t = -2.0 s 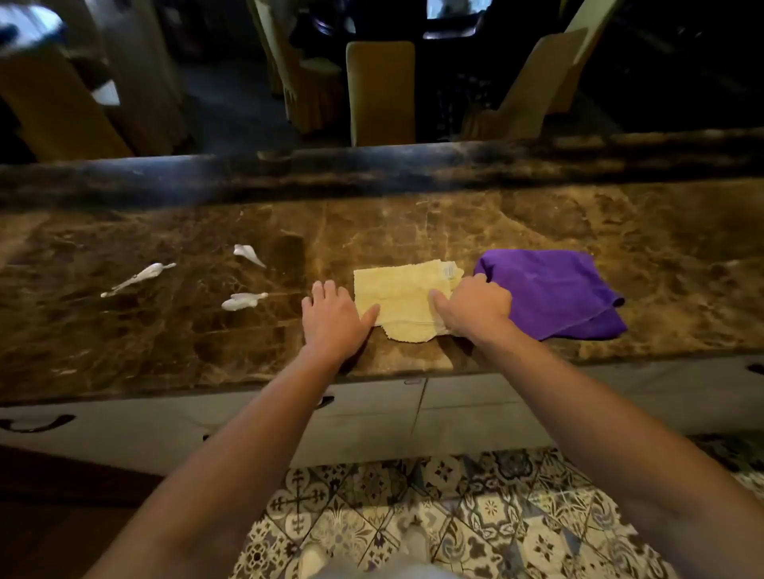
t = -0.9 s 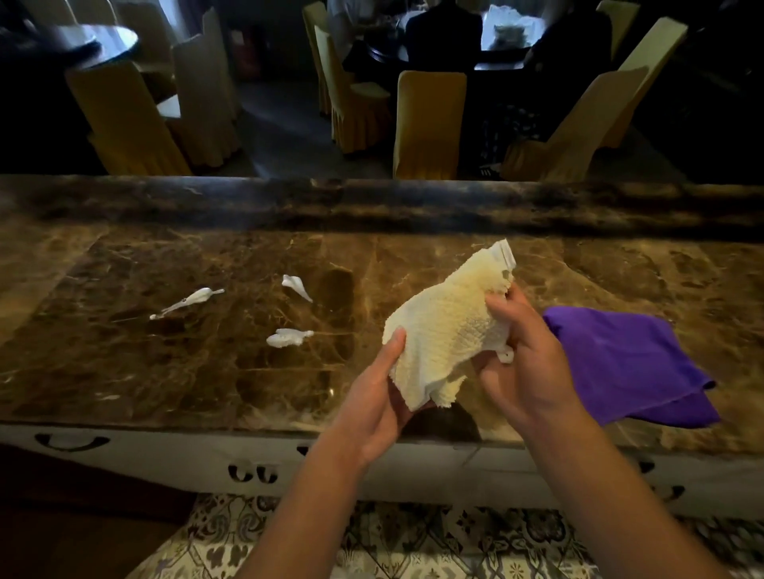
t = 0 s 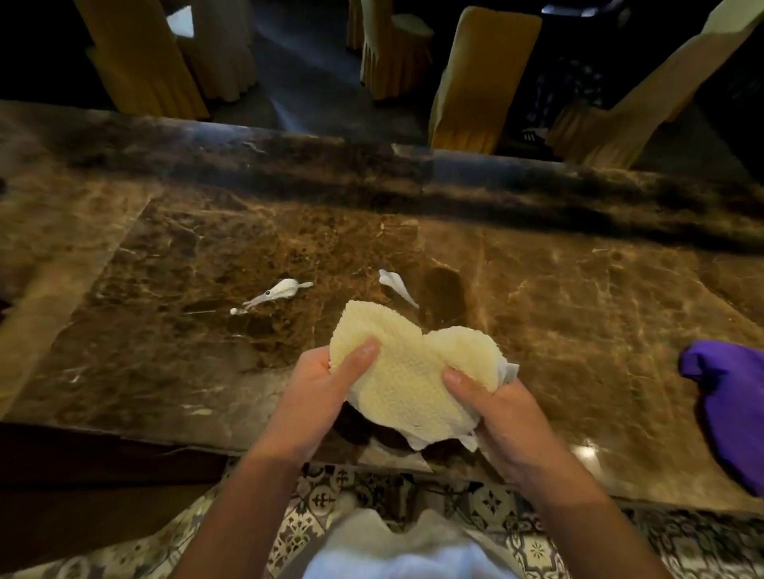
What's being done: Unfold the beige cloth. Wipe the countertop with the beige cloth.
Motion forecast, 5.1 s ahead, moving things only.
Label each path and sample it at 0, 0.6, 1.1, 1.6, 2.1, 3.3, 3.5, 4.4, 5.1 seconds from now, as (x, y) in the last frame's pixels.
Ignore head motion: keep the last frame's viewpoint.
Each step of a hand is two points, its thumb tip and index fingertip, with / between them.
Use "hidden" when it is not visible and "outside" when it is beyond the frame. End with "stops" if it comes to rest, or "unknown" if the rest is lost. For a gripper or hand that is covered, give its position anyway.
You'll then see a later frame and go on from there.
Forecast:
beige cloth: (414, 376) (487, 311) (480, 304) (426, 249) (457, 249) (422, 280) (418, 289) (420, 323) (380, 340)
left hand: (374, 344)/(389, 345) (191, 333)/(168, 318) (198, 308)/(166, 286) (198, 308)/(166, 285) (189, 280)/(161, 259) (196, 292)/(175, 270) (193, 266)/(184, 252) (218, 252)/(211, 224) (219, 274)/(214, 243)
right hand: (446, 378)/(435, 349) (471, 355)/(467, 324) (446, 300)/(458, 275) (396, 245)/(403, 226) (425, 242)/(443, 226) (394, 281)/(400, 258) (396, 286)/(400, 266) (388, 321)/(405, 296) (348, 339)/(369, 313)

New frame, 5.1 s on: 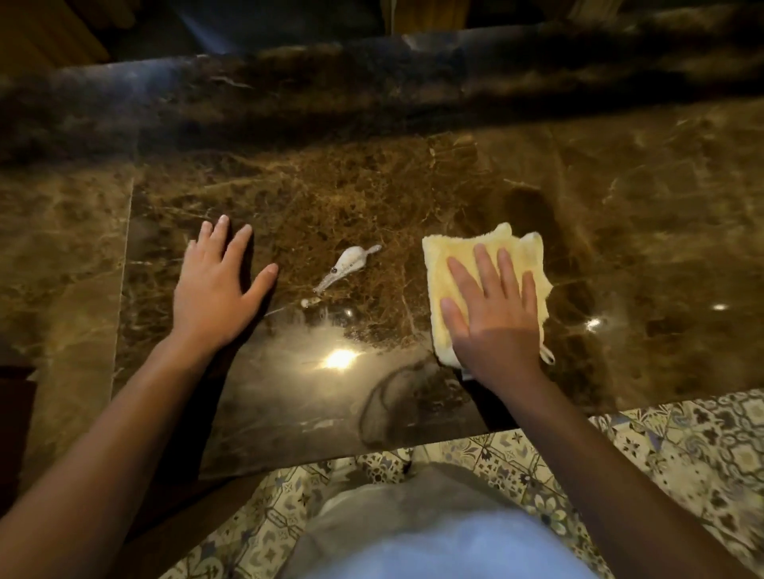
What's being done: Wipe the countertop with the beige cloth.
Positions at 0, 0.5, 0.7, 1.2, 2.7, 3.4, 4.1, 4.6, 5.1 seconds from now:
beige cloth: (486, 293) (524, 315) (481, 263) (572, 342) (505, 240) (419, 201) (406, 185) (425, 267) (347, 357)
left hand: (268, 263)/(243, 226) (245, 258)/(237, 219) (248, 263)/(240, 224) (248, 261)/(240, 220) (250, 262)/(239, 220) (216, 289)/(203, 256) (206, 328)/(182, 289) (209, 380)/(174, 348) (208, 379)/(173, 347)
right hand: (450, 301)/(458, 263) (485, 309)/(523, 283) (441, 260)/(474, 233) (530, 328)/(572, 307) (471, 236)/(503, 211) (388, 204)/(401, 175) (376, 191)/(384, 164) (411, 279)/(396, 254) (355, 375)/(322, 375)

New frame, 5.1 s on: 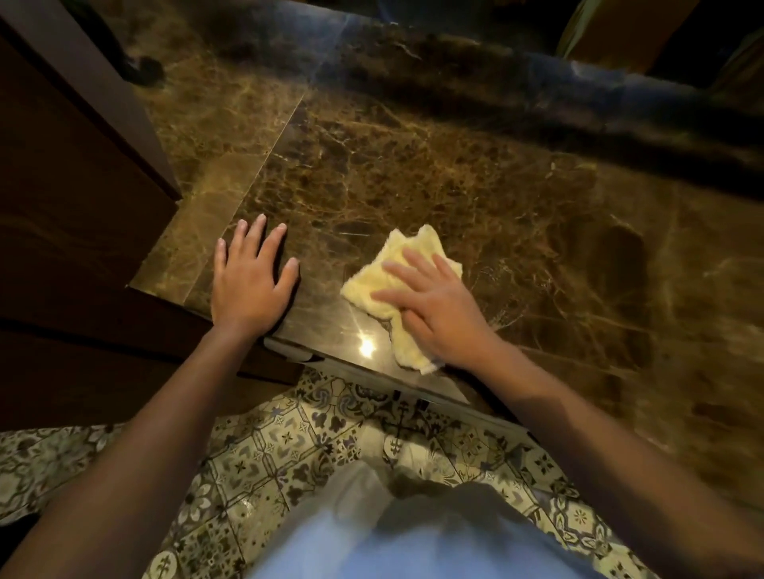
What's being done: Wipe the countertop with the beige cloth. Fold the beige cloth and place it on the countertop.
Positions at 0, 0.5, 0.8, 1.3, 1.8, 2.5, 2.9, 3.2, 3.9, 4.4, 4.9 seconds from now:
beige cloth: (403, 293) (419, 300) (420, 320) (488, 308) (674, 335) (571, 386) (636, 314) (537, 384) (645, 375) (576, 378) (619, 358)
left hand: (291, 260)/(277, 227) (291, 260)/(276, 226) (291, 260)/(276, 227) (296, 264)/(282, 231) (323, 266)/(310, 232) (340, 276)/(329, 243) (349, 282)/(337, 247) (350, 286)/(340, 251) (393, 294)/(380, 255) (440, 318)/(438, 280) (544, 338)/(535, 317)
right hand: (403, 309)/(376, 298) (441, 296)/(419, 277) (426, 342)/(415, 307) (444, 301)/(454, 269) (627, 323)/(650, 298) (525, 396)/(530, 352) (588, 304)/(611, 276) (501, 414)/(496, 368) (576, 376)/(604, 331) (545, 440)/(543, 392) (699, 342)/(660, 322)

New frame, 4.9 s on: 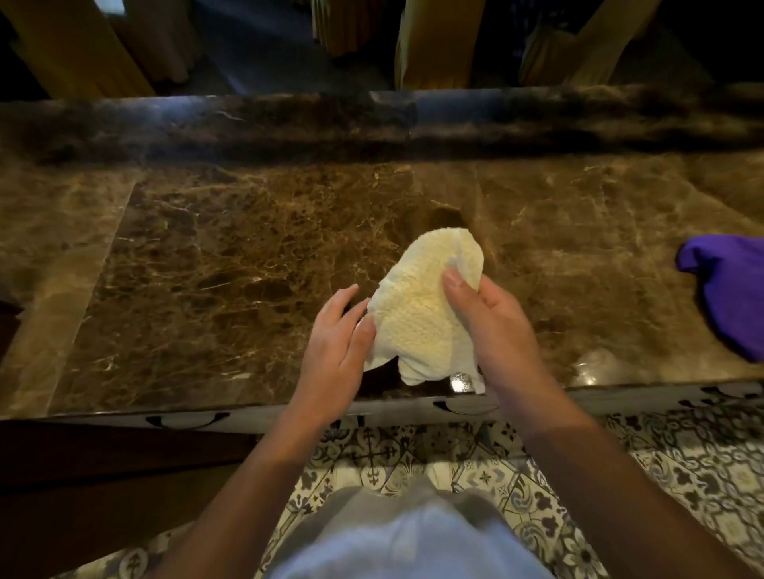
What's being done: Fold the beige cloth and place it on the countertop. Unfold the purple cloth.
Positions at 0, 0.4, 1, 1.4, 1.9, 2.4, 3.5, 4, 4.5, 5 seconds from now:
beige cloth: (425, 308) (428, 308) (532, 345) (650, 350) (681, 334) (653, 301) (604, 290) (598, 283) stops
purple cloth: (729, 286) (729, 286) (729, 286) (729, 286) (729, 286) (729, 286) (729, 286) (729, 286) (712, 306) (747, 290)
left hand: (369, 314)/(379, 300) (389, 307)/(408, 297) (537, 336)/(539, 327) (640, 332)/(630, 335) (671, 310)/(645, 305) (639, 268)/(633, 284) (586, 277)/(546, 280) (741, 261)/(650, 239) outside/(704, 284) outside
right hand: (448, 274)/(424, 269) (460, 289)/(440, 271) (591, 349)/(554, 360) (735, 344)/(702, 350) outside/(740, 319) (708, 269)/(691, 296) (670, 269)/(669, 281) outside outside outside

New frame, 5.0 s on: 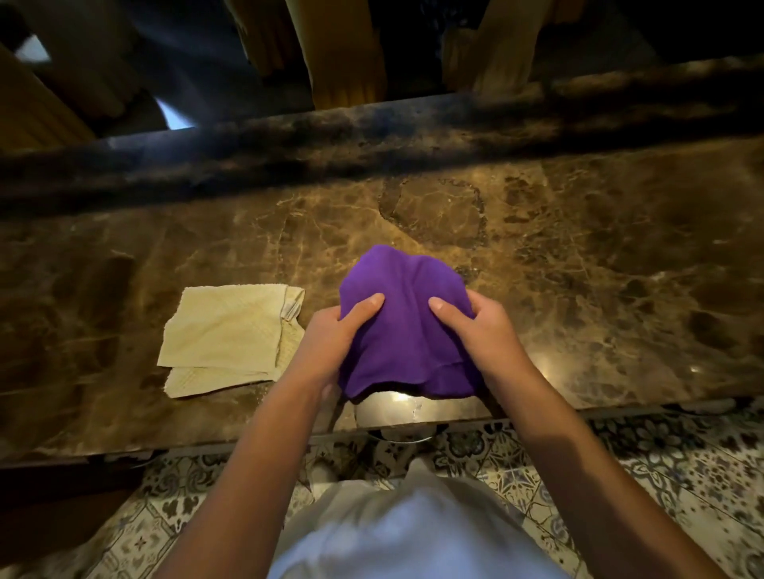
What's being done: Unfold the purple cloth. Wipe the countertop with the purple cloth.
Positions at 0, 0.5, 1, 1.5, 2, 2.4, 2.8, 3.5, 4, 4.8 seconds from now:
purple cloth: (406, 325) (338, 352) (113, 424) (8, 410) outside outside outside (87, 252) outside outside
left hand: (384, 299)/(388, 312) (316, 350)/(339, 330) (63, 379)/(118, 424) outside/(30, 392) outside outside outside outside outside outside
right hand: (432, 303)/(430, 299) (369, 324)/(363, 317) (166, 374)/(158, 375) (47, 376)/(73, 353) (5, 359)/(26, 349) outside outside/(28, 378) (60, 247)/(96, 221) outside outside

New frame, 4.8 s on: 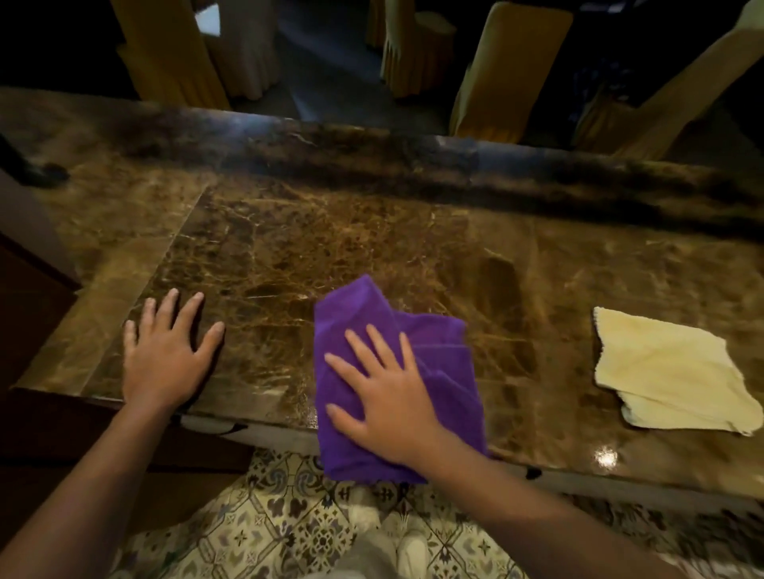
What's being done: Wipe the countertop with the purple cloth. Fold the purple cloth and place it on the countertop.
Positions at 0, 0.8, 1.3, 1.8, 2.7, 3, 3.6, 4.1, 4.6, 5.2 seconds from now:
purple cloth: (394, 380) (415, 262) (383, 348) (334, 226) (295, 276) (371, 384) (514, 258) (317, 319) (290, 363) (301, 467)
left hand: (218, 323)/(195, 297) (216, 326)/(194, 297) (181, 333)/(167, 303) (180, 336)/(163, 305) (178, 335)/(163, 304) (181, 340)/(167, 310) (245, 338)/(230, 308) (220, 329)/(218, 305) (210, 348)/(222, 325) (268, 389)/(285, 382)
right hand: (334, 408)/(333, 356) (365, 252)/(385, 227) (345, 370)/(357, 337) (284, 236)/(303, 209) (240, 302)/(260, 270) (317, 417)/(332, 373) (460, 248)/(485, 234) (283, 355)/(280, 327) (328, 346)/(304, 350) (357, 398)/(301, 434)

